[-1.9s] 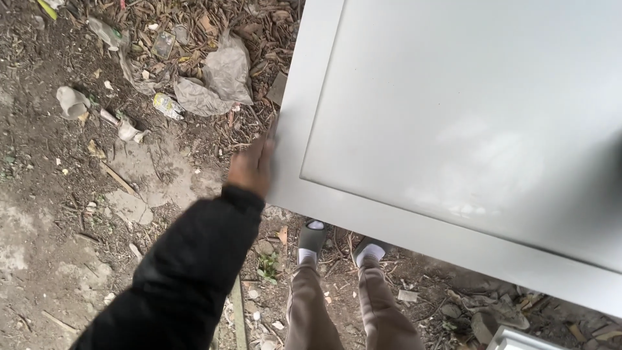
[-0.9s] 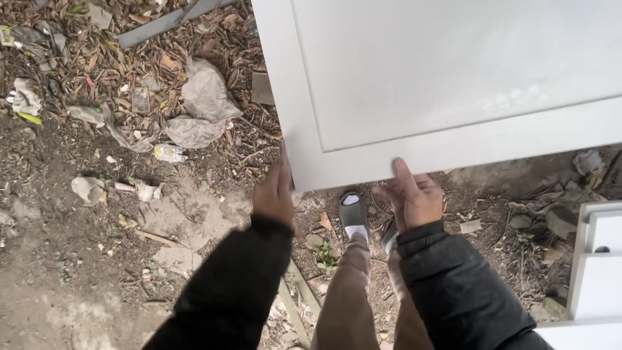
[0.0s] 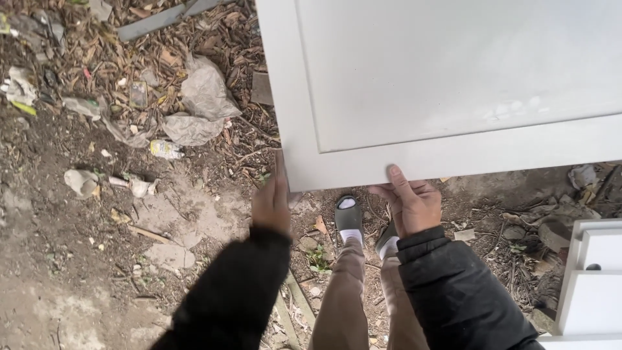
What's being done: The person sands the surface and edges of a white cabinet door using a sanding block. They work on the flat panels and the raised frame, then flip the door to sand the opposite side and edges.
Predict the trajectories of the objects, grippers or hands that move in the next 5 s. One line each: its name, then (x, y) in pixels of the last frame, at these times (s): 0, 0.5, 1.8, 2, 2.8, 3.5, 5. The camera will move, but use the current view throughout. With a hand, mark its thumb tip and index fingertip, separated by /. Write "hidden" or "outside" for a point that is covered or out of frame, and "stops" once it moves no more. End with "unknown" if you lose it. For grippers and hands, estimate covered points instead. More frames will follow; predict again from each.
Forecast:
reddish-brown sandpaper piece: (280, 165) (281, 164) (310, 198) (349, 195) (336, 201) (357, 220) (327, 206)
left hand: (287, 170)/(295, 165) (279, 178)/(287, 162) (304, 164)/(301, 157) (305, 165)/(303, 159) (302, 167)/(299, 158) (330, 224)/(339, 208) (293, 164)/(294, 146)
right hand: (391, 173)/(390, 178) (396, 167)/(392, 170) (324, 189)/(313, 198) (361, 188)/(352, 194) (350, 183)/(342, 184) (370, 224)/(367, 220) (372, 181)/(369, 182)

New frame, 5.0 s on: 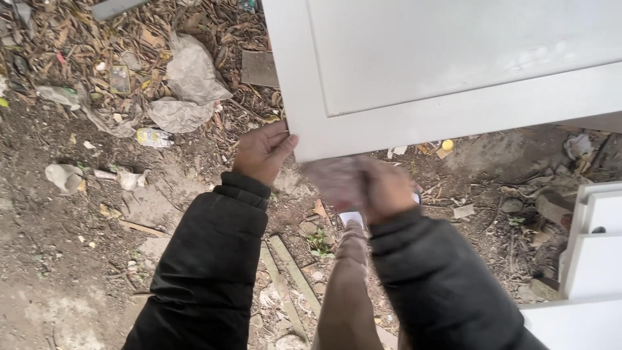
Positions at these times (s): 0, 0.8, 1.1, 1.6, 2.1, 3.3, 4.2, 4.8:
reddish-brown sandpaper piece: (335, 181) (438, 163) (401, 172) (439, 156) (454, 144) (459, 139) (392, 151) outside
left hand: (299, 136)/(298, 119) (298, 138)/(295, 124) (294, 141)/(290, 127) (407, 118)/(439, 58) (402, 115)/(431, 64) (390, 103)/(423, 62) (396, 105)/(426, 69) (567, 64)/outside
right hand: (382, 151)/(378, 154) (465, 144)/(468, 145) (420, 174)/(421, 166) (463, 143)/(443, 147) (497, 126)/(480, 120) (492, 131)/(482, 125) (413, 145)/(407, 138) (613, 101)/(582, 97)

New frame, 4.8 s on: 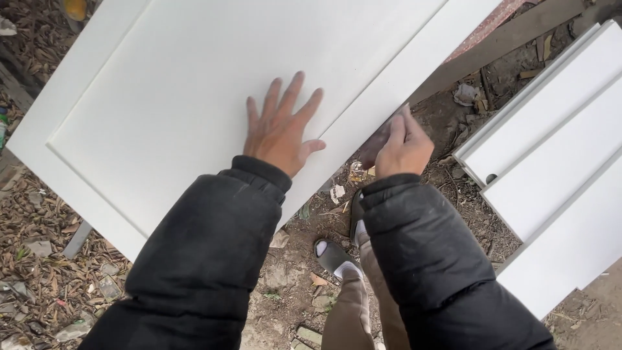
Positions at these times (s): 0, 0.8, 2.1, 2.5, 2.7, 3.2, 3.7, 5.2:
reddish-brown sandpaper piece: (379, 143) (370, 139) (381, 154) (373, 160) (389, 160) (383, 142) (391, 131) (413, 104)
left hand: (321, 142)/(318, 93) (350, 116)/(356, 59) stops
right hand: (361, 147)/(351, 148) (373, 134)/(365, 123) (379, 149)/(359, 177) (371, 170)/(378, 162) (388, 172)/(390, 164) (391, 125)/(400, 127) (406, 109)/(402, 111) (404, 106)/(414, 100)

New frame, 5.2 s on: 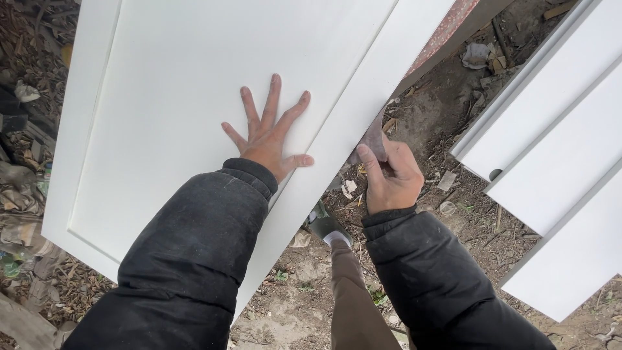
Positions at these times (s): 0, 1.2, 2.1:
reddish-brown sandpaper piece: (371, 141) (337, 182) (311, 198)
left hand: (312, 160)/(308, 97) (309, 160)/(305, 97) (323, 137)/(345, 59)
right hand: (362, 144)/(372, 136) (322, 195)/(327, 181) (288, 224)/(303, 203)

